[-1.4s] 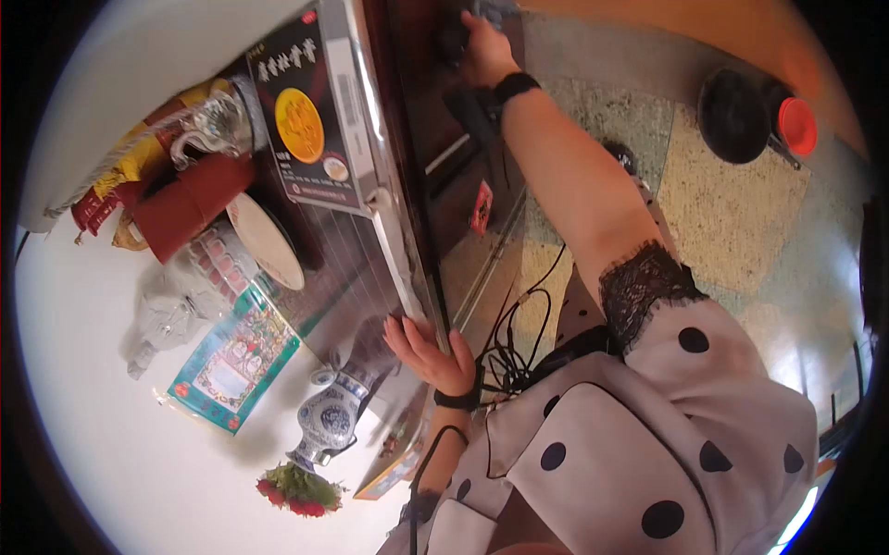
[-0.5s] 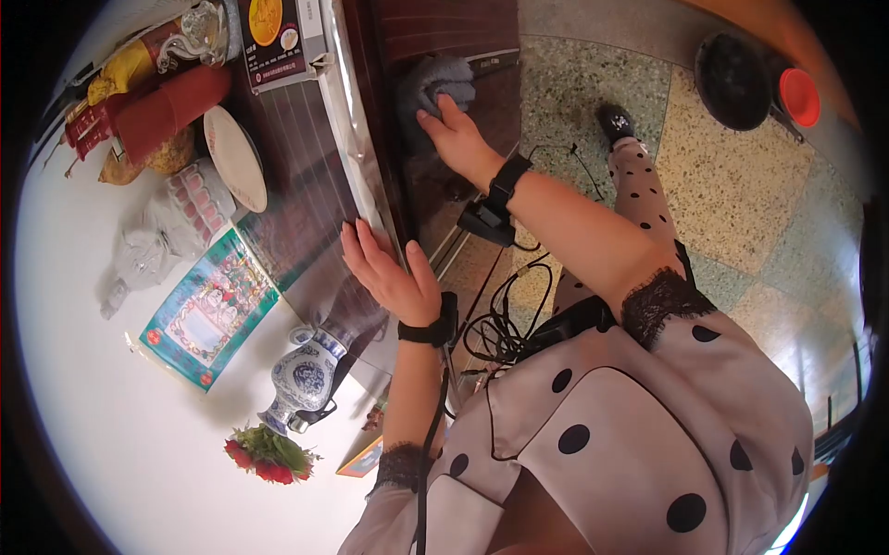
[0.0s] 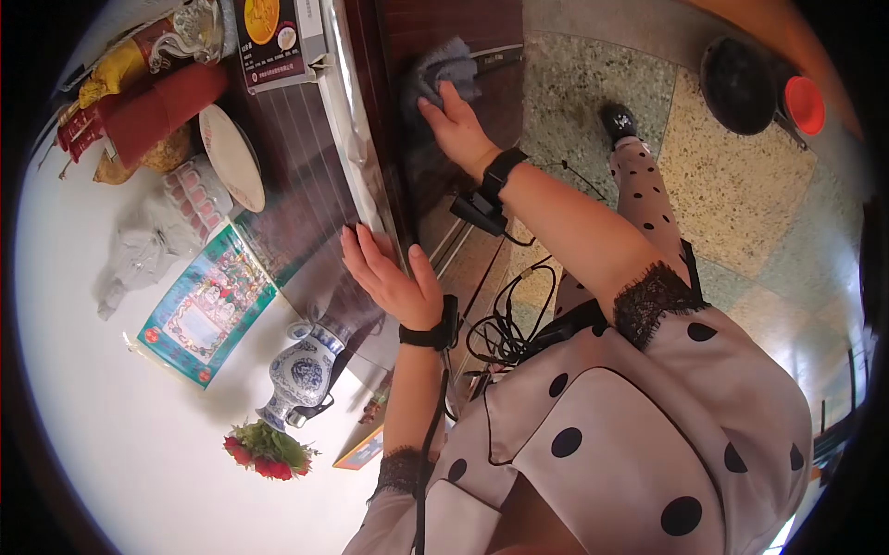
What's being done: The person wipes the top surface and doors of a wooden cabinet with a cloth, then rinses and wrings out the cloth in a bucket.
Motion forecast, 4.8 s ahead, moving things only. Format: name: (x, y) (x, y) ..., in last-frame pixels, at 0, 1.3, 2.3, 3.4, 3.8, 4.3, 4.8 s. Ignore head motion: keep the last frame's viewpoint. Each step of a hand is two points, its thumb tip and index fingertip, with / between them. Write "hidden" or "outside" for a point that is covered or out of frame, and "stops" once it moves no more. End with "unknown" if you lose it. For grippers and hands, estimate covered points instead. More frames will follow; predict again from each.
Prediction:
gray cleaning cloth: (442, 76) (498, 62) (557, 135) (498, 66) (553, 70) (494, 46) (615, 28)
dark red wooden cabinet door: (456, 22) (456, 22) (456, 22) (456, 22) (456, 22) (469, 11) outside
left hand: (408, 246)/(361, 229) (410, 245)/(362, 228) (398, 304)/(341, 307) (402, 319)/(369, 327) (384, 330)/(371, 335) (387, 316)/(370, 317) (409, 294)/(373, 318)
right hand: (424, 103)/(430, 98) (496, 64)/(504, 66) (559, 129)/(567, 125) (494, 89)/(493, 84) (546, 68)/(541, 65) (479, 69)/(489, 53) (605, 31)/(602, 16)

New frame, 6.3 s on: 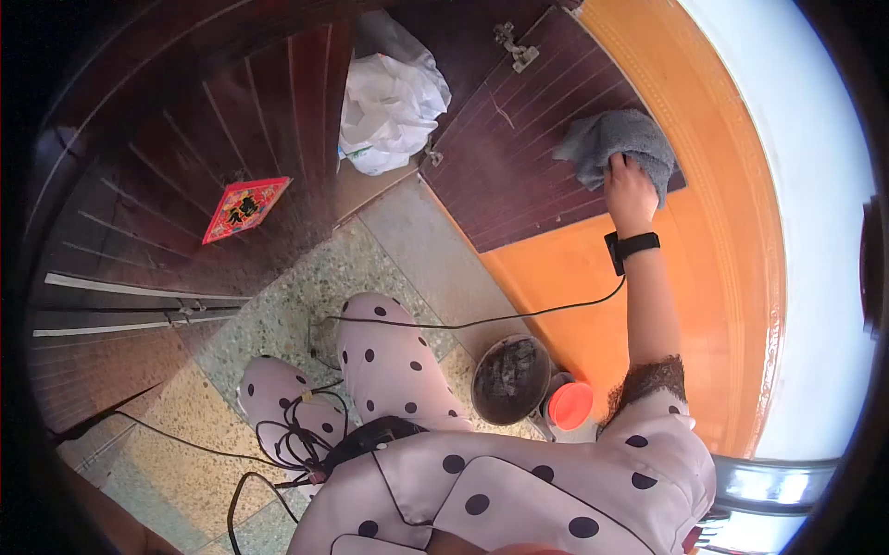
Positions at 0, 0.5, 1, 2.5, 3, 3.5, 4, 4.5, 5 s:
gray cleaning cloth: hidden hidden (558, 186) (570, 32) (672, 194) (638, 122) (587, 30) (614, 112) (516, 229)

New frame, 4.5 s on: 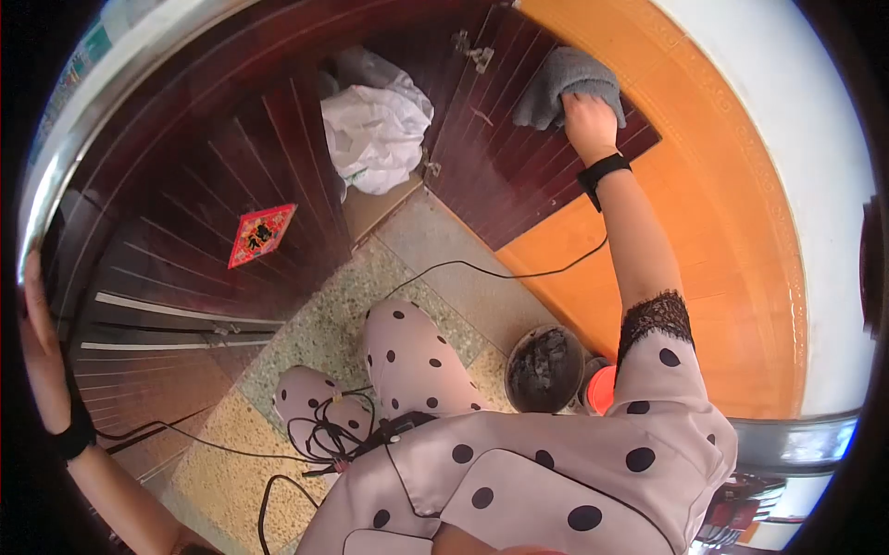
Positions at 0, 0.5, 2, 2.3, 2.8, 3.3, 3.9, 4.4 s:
gray cleaning cloth: (569, 86) (519, 220) (443, 179) (449, 207) (479, 241) (539, 201) (514, 131) (464, 111)
right hand: (569, 104)/(566, 101) (512, 229)/(508, 220) (443, 193)/(442, 189) (444, 211)/(441, 203) (473, 243)/(472, 238) (547, 219)/(544, 213) (517, 151)/(515, 152) (456, 128)/(453, 124)

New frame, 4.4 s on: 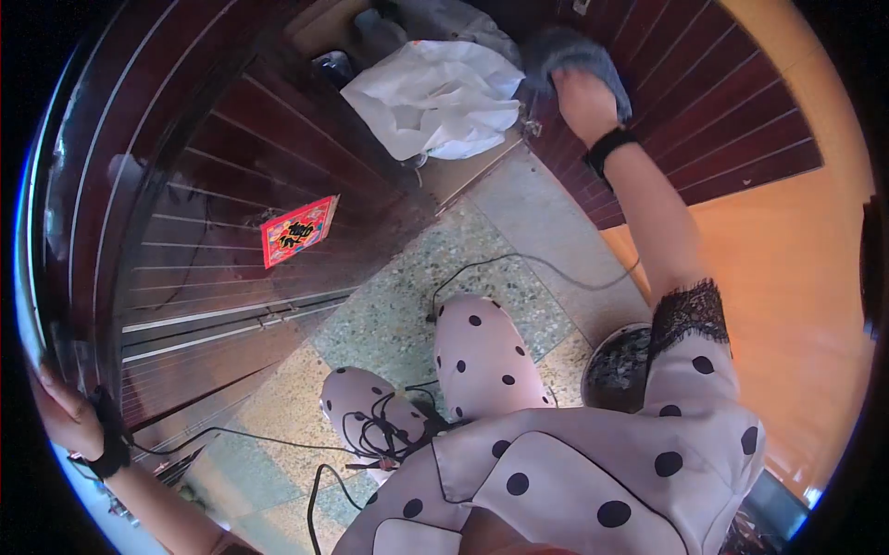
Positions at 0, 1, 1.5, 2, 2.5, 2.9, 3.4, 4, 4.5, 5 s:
gray cleaning cloth: (572, 64) (320, 75) (398, 155) (466, 219) (449, 229) (433, 239) (514, 250) (561, 256) (611, 249) (536, 248)
right hand: (562, 86)/(558, 80) (306, 141)/(306, 107) (394, 184)/(394, 160) (439, 227)/(441, 219) (432, 221)/(431, 216) (432, 216)/(431, 209) (521, 256)/(513, 241) (609, 257)/(595, 224) (658, 236)/(658, 232) (588, 217)/(564, 212)

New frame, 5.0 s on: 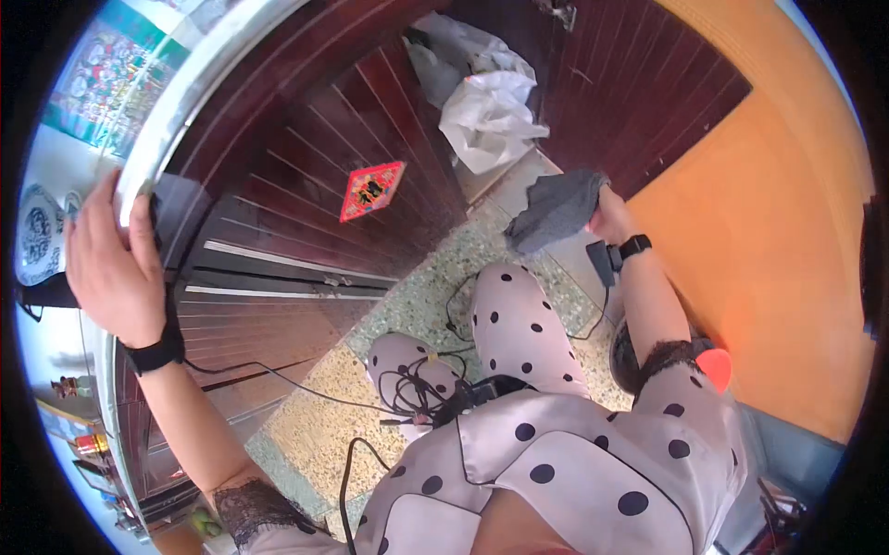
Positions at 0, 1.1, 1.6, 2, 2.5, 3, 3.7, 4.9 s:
gray cleaning cloth: (556, 208) (284, 236) (392, 102) (416, 97) (369, 258) (364, 211) (407, 266) (251, 210)
left hand: (126, 193)/(110, 171) (143, 197)/(111, 180) (165, 184)/(124, 166) (169, 186)/(136, 165) (176, 180)/(137, 180) (158, 190)/(132, 191) (145, 185)/(116, 220) (92, 374)/(57, 357)
right hand: (591, 179)/(573, 178) (278, 295)/(252, 258) (372, 92)/(404, 46) (397, 88)/(408, 67) (360, 283)/(354, 268) (348, 232)/(345, 196) (403, 247)/(411, 250) (256, 243)/(211, 213)

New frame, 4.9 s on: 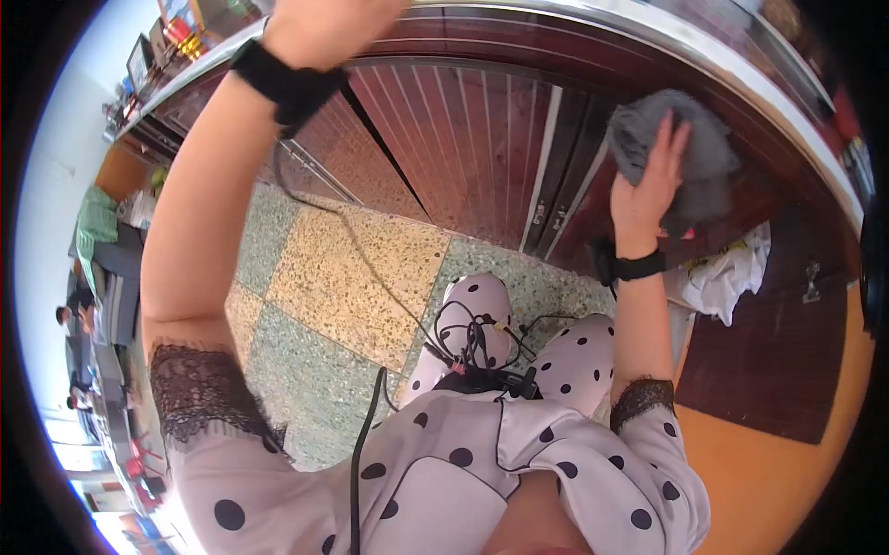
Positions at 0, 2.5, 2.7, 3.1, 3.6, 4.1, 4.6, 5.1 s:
gray cleaning cloth: (675, 153) hidden hidden hidden hidden (432, 103) (529, 104) (468, 80)

